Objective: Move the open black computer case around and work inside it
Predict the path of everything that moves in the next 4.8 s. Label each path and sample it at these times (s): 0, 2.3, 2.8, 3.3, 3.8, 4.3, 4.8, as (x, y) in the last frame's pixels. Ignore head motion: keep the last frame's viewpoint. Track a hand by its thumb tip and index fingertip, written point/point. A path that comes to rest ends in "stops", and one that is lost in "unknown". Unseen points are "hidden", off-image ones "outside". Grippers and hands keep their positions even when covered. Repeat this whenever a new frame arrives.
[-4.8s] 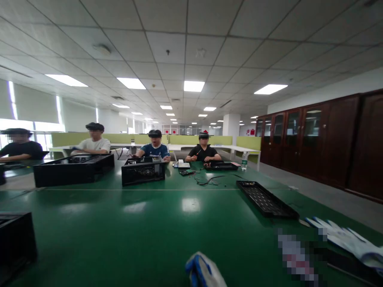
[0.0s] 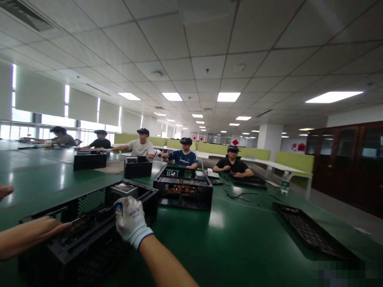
open black computer case with black-and-gold power supply label: (93, 227) (129, 209) hidden hidden hidden hidden hidden
open black computer case with blue motherboard and colorful cables: (183, 189) outside outside outside outside outside outside
right hand: (119, 211)/(120, 205) outside outside outside outside/(252, 285) outside outside

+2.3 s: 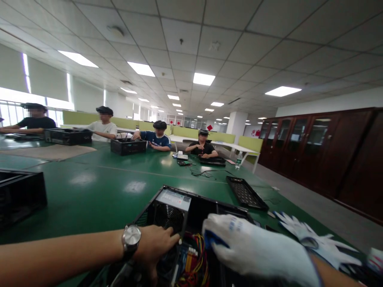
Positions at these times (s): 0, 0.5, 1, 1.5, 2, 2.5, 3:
open black computer case with blue motherboard and colorful cables: (186, 243) (199, 258) (188, 253) (196, 250) (197, 258) (192, 268) (187, 244)
left hand: outside/(177, 242) (122, 285)/(160, 246) outside/(156, 257) (121, 273)/(157, 229) (128, 281)/(164, 239) outside/(159, 241) outside/(146, 241)
right hand: (219, 250)/(213, 257) outside outside (188, 243)/(186, 241) outside (220, 254)/(218, 257) (174, 271)/(168, 261)

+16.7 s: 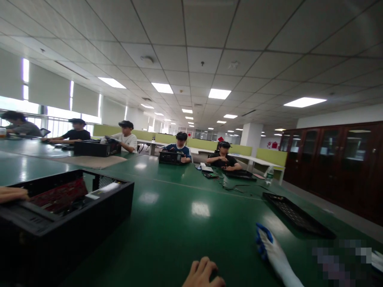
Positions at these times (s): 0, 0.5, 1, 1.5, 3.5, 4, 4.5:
open black computer case with black-and-gold power supply label: (171, 158) (171, 158) (178, 188) (181, 201) outside outside hidden
left hand: outside/(223, 283) outside (175, 184)/(175, 184) (186, 200)/(179, 205) outside/(211, 265) outside unknown
right hand: (261, 229)/(261, 229) (262, 232)/(261, 229) (251, 234)/(247, 230) (253, 233)/(248, 227) unknown

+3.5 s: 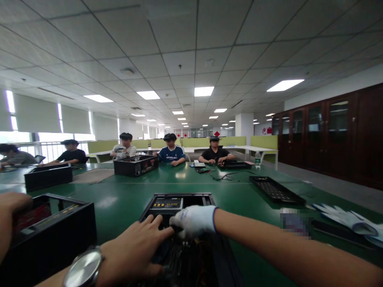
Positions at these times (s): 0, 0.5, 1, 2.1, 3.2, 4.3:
open black computer case with black-and-gold power supply label: (183, 239) (179, 270) hidden (55, 233) stops
left hand: (158, 271)/(175, 233) outside/(188, 278) unknown

